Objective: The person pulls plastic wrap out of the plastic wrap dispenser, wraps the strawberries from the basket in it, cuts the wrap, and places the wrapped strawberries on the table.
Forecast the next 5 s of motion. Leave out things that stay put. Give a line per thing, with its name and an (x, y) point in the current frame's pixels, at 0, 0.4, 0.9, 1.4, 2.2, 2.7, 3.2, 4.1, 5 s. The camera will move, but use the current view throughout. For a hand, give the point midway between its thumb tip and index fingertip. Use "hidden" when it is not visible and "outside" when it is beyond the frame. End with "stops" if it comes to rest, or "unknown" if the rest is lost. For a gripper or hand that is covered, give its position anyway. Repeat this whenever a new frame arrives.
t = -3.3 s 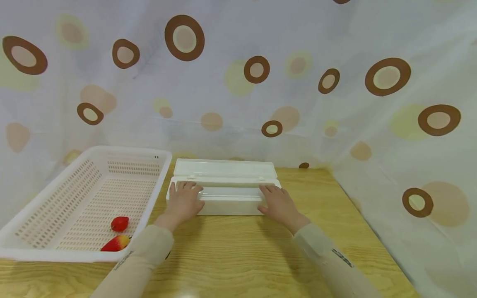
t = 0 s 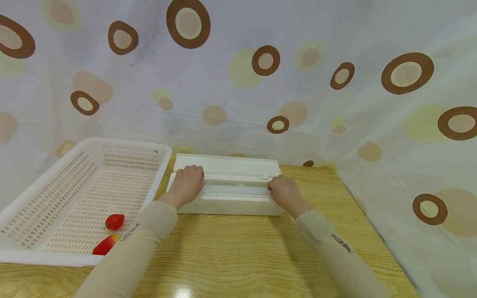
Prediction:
clear plastic wrap sheet: (231, 190) (233, 189) (235, 188) (235, 185) (234, 181) (234, 177) (231, 172) (232, 168) (231, 163)
left hand: (210, 178) (208, 182) (205, 180) (197, 178) (194, 172) (192, 163) (187, 162) (188, 150) (189, 135)
right hand: (274, 189) (280, 187) (282, 184) (282, 182) (283, 177) (285, 173) (286, 163) (290, 157) (291, 146)

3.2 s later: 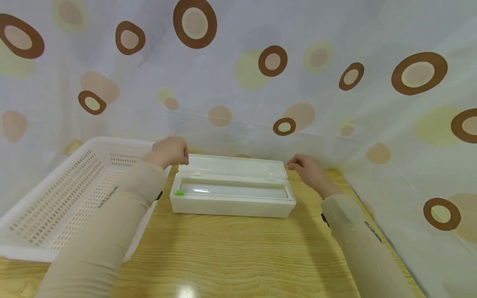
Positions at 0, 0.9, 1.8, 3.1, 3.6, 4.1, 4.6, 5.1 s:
clear plastic wrap sheet: (236, 174) (237, 170) (236, 164) (239, 159) (240, 157) (240, 155) (242, 155) (243, 170)
left hand: (193, 163) (193, 150) (195, 135) (194, 124) (193, 119) (193, 117) (192, 128) (190, 150)
right hand: (292, 165) (297, 159) (298, 148) (303, 138) (306, 135) (309, 134) (313, 145) (321, 169)

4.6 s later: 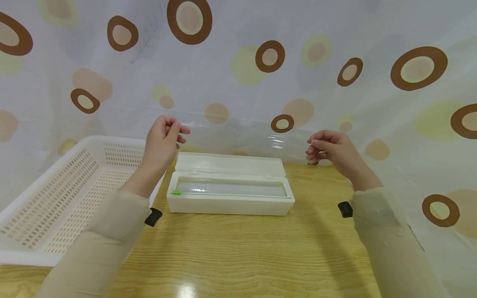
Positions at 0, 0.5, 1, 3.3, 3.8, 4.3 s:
clear plastic wrap sheet: (238, 154) (240, 169) (238, 213) (226, 241) stops
left hand: (188, 126) (185, 149) (182, 215) (178, 278) (176, 293) (173, 253)
right hand: (312, 143) (320, 168) (313, 214) (289, 274) stops

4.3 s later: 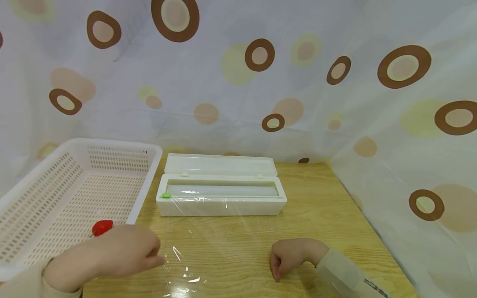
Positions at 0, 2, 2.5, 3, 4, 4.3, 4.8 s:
red strawberry: (102, 228) hidden hidden hidden (170, 187) (191, 197) (225, 226)

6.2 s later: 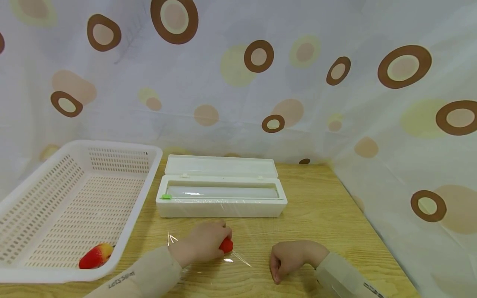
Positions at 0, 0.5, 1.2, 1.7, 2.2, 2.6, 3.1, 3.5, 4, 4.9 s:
clear plastic wrap sheet: (223, 244) (224, 243) (226, 232) (226, 228) (227, 226) stops
left hand: (231, 244) (231, 244) (235, 262) (230, 246) (228, 241) (228, 238) (228, 236) (230, 234) (227, 231) (211, 221)
right hand: (282, 276) (282, 275) (283, 246) (283, 234) (286, 228) (268, 237) (234, 244) (230, 238) (227, 239) (226, 239)

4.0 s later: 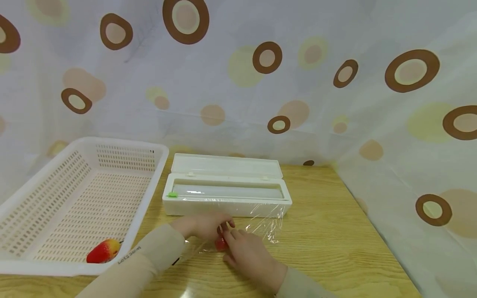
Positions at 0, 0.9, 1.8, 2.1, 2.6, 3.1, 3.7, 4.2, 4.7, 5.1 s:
red strawberry: (222, 244) (221, 241) (222, 239) (225, 237) (225, 236) (224, 234) (225, 226) (223, 223) stops
clear plastic wrap sheet: (233, 223) (230, 224) (227, 222) (227, 221) (227, 221) (227, 220) (227, 217) (227, 216) (229, 214) (227, 211)
left hand: (232, 230) (216, 220) (221, 235) (222, 235) (222, 232) (222, 230) (222, 223) (222, 220) (225, 218) (225, 214)
right hand: (231, 239) (231, 238) (231, 239) (230, 237) (236, 231) (236, 232) (237, 222) (246, 219) unknown

